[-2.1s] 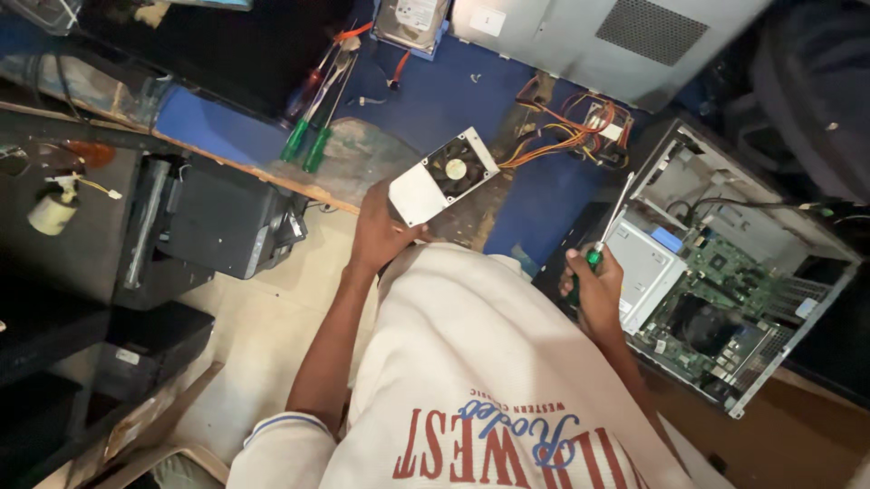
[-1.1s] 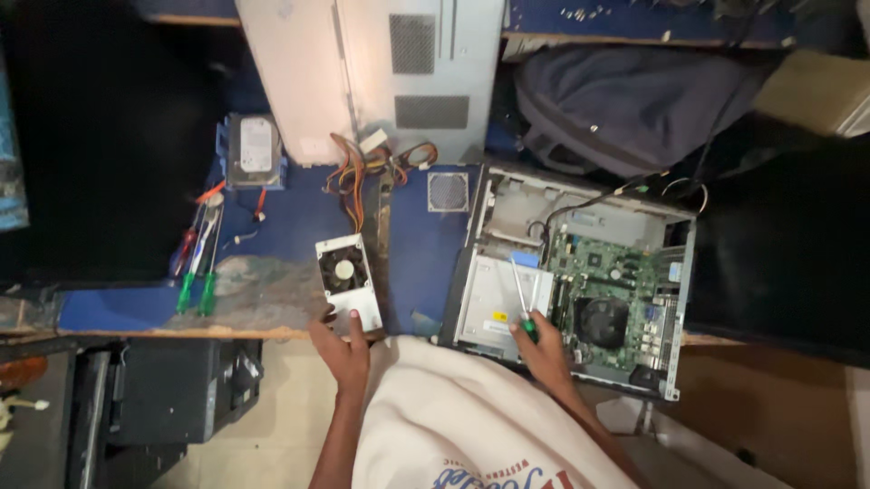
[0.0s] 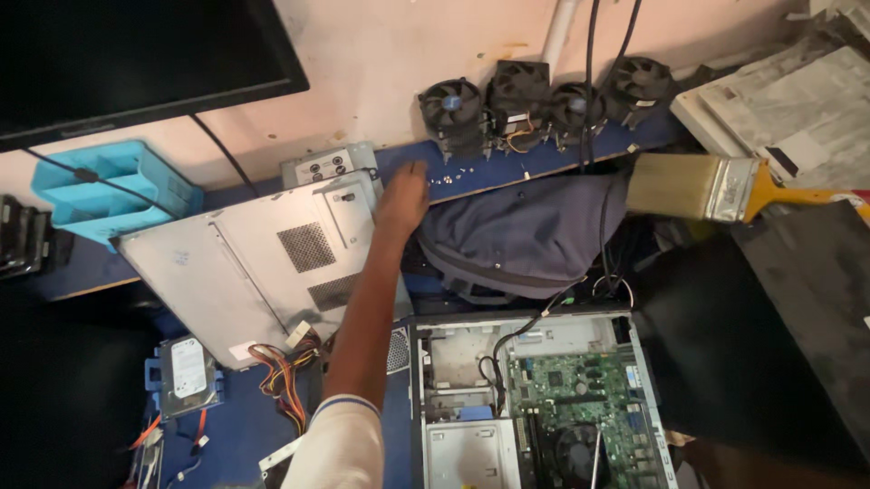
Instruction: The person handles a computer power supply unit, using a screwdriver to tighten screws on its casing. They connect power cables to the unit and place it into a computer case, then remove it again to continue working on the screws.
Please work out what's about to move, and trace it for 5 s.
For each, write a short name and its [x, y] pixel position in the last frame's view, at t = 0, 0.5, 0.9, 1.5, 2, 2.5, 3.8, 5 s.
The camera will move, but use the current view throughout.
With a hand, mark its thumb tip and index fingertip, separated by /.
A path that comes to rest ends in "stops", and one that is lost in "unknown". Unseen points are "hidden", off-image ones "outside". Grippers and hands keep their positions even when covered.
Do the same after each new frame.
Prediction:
silver power supply unit with fan and cables: [280, 465] [280, 465] [280, 465] [280, 465] [280, 465] [280, 465] [322, 488] outside
long green-handled screwdriver: [582, 462] [590, 456] [550, 435] outside outside outside outside outside
left hand: [420, 185]/[423, 168] [420, 186]/[415, 179] [405, 385]/[404, 375] outside outside outside outside outside

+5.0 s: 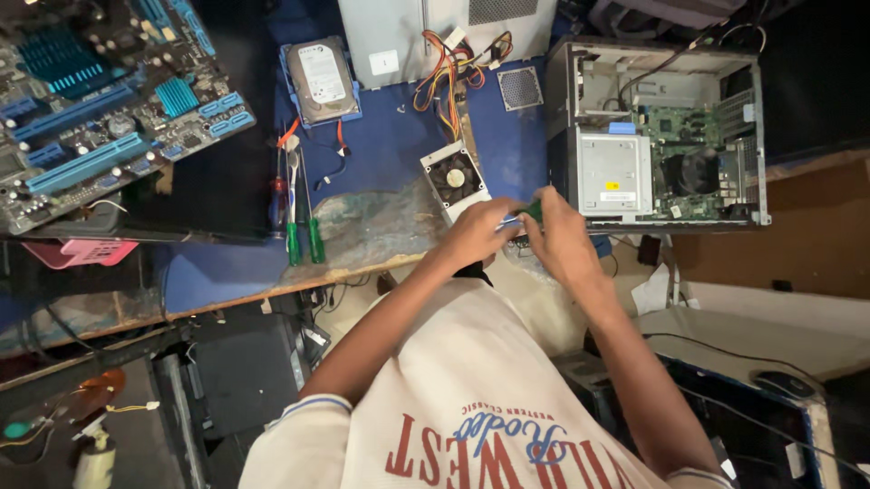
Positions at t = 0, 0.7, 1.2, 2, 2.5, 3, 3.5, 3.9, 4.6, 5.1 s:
left hand: [514, 231]/[520, 207] [519, 224]/[531, 207] [522, 224]/[530, 218] [530, 228]/[543, 217] [527, 225]/[540, 212] [525, 228]/[534, 215] [518, 225]/[527, 210] [515, 226]/[526, 214] [529, 229]/[537, 221] [520, 229]/[530, 217]
right hand: [523, 216]/[536, 199] [537, 223]/[537, 206] [547, 233]/[531, 200] [545, 230]/[553, 224] [542, 230]/[540, 202] [529, 221]/[548, 211] [524, 208]/[550, 218] [539, 229]/[540, 211] [535, 220]/[554, 219] [528, 223]/[544, 220]

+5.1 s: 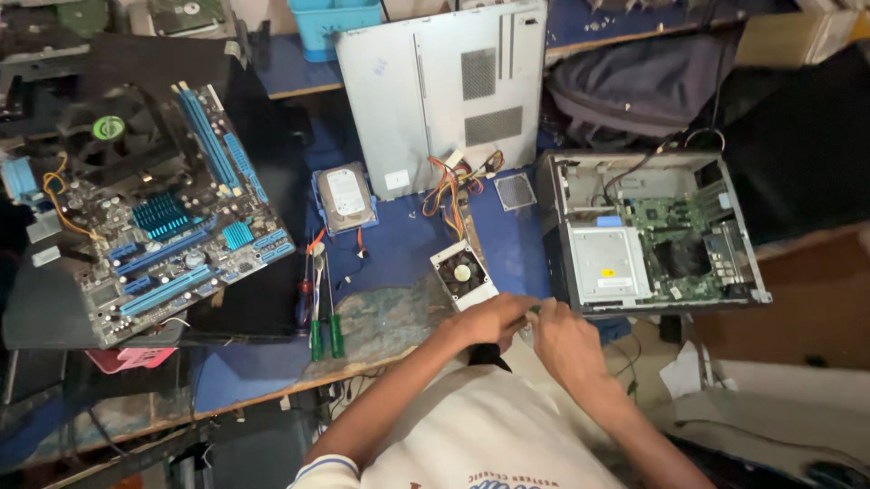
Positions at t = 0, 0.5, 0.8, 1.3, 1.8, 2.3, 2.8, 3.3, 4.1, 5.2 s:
long green-handled screwdriver: [533, 311] [528, 314] [526, 321] [532, 325] [548, 321] [555, 313] [553, 321] [564, 316] [557, 318] [544, 317]
left hand: [527, 322]/[536, 310] [524, 324]/[530, 320] [511, 323]/[517, 299] [497, 335]/[500, 293] [500, 335]/[502, 293] [505, 332]/[509, 295] [531, 323]/[530, 325] [521, 319]/[527, 318] [520, 316]/[527, 316] [514, 317]/[523, 313]
right hand: [533, 317]/[548, 314] [544, 325]/[545, 319] [544, 324]/[548, 315] [561, 343]/[559, 337] [572, 329]/[570, 316] [552, 320]/[577, 317] [584, 333]/[581, 324] [561, 328]/[574, 327] [570, 329]/[576, 319] [577, 330]/[566, 314]

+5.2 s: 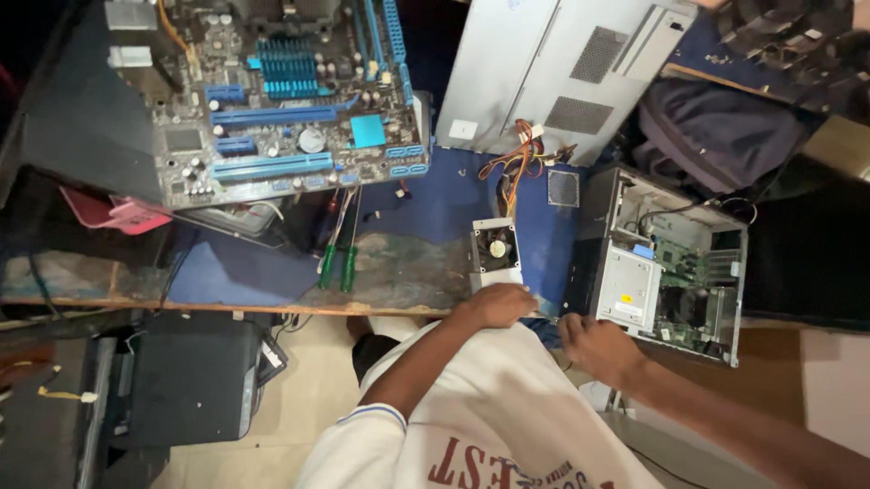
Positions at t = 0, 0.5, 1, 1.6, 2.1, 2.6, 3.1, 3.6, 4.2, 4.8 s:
silver power supply unit with fan and cables: [496, 257] [496, 255] [495, 254] [495, 254] [498, 256] [508, 251] [509, 276] stops
long green-handled screwdriver: [555, 321] [559, 312] [562, 309] [563, 325] [566, 340] [581, 413] [591, 396] [615, 422] [605, 418] [687, 442]
left hand: [524, 311]/[533, 310] [526, 309]/[532, 309] [528, 314]/[529, 312] [524, 315]/[532, 313] [527, 317]/[528, 311] [537, 288]/[535, 285] [675, 93]/[682, 91] [693, 59]/[710, 49] [682, 134]/[688, 132] [577, 251]/[577, 244]
right hand: [583, 344]/[576, 325] [568, 328]/[570, 315] [567, 330]/[576, 336] [587, 344]/[585, 332] [567, 344]/[572, 347] [576, 422]/[592, 410] [585, 411]/[596, 407] [596, 407]/[603, 403] [598, 408]/[604, 405] [706, 463]/[721, 460]

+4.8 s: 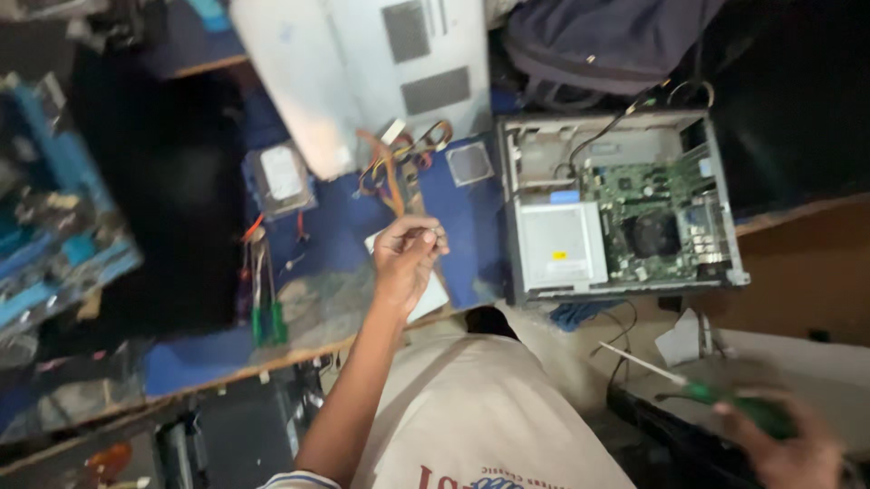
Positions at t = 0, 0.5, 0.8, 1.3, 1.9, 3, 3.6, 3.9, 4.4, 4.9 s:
silver power supply unit with fan and cables: [424, 288] [424, 288] [424, 288] [424, 288] [424, 288] [424, 288] [424, 288] [403, 275] stops
long green-handled screwdriver: [693, 388] [520, 431] [501, 449] [505, 451] [501, 435] [491, 370] [531, 359] [524, 351] [512, 343] [504, 289]
small silver screw: hidden [377, 391] [357, 415] [352, 426] [362, 407] [414, 367] hidden hidden hidden hidden
left hand: [431, 235]/[431, 227] [360, 391]/[371, 378] [350, 417]/[360, 405] [344, 431]/[355, 418] [365, 410]/[366, 403] [411, 366]/[411, 352] [419, 322]/[396, 266] [418, 320]/[401, 273] [419, 322]/[404, 270] [400, 262]/[375, 226]
right hand: [721, 408]/[739, 400] [573, 458]/[611, 447] [551, 480]/[590, 464] [556, 482]/[595, 465] [549, 446]/[579, 440] [527, 367]/[539, 347] [566, 361]/[586, 346] [559, 351]/[579, 338] [545, 339]/[564, 327] [535, 283]/[553, 267]

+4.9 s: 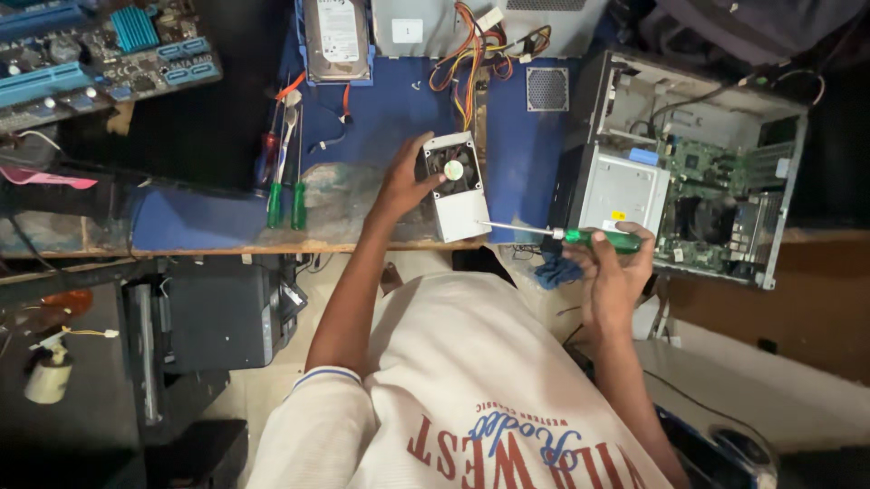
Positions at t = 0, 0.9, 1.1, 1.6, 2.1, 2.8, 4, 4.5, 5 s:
long green-handled screwdriver: [560, 234] [524, 177] [501, 147] [493, 136] [527, 205] [542, 241] [525, 199] [486, 135] [475, 126]
left hand: [446, 175]/[431, 127] [445, 175]/[435, 134] [447, 174]/[434, 132] [448, 174]/[434, 128] [448, 182]/[430, 125] [444, 182]/[432, 137] [460, 201]/[426, 127] stops
right hand: [598, 235]/[620, 225] [551, 172]/[577, 158] [519, 143]/[542, 127] [509, 132]/[533, 115] [545, 225]/[566, 230] [563, 265]/[585, 266] [548, 207]/[572, 201] [495, 129]/[515, 117] [477, 122]/[496, 101]

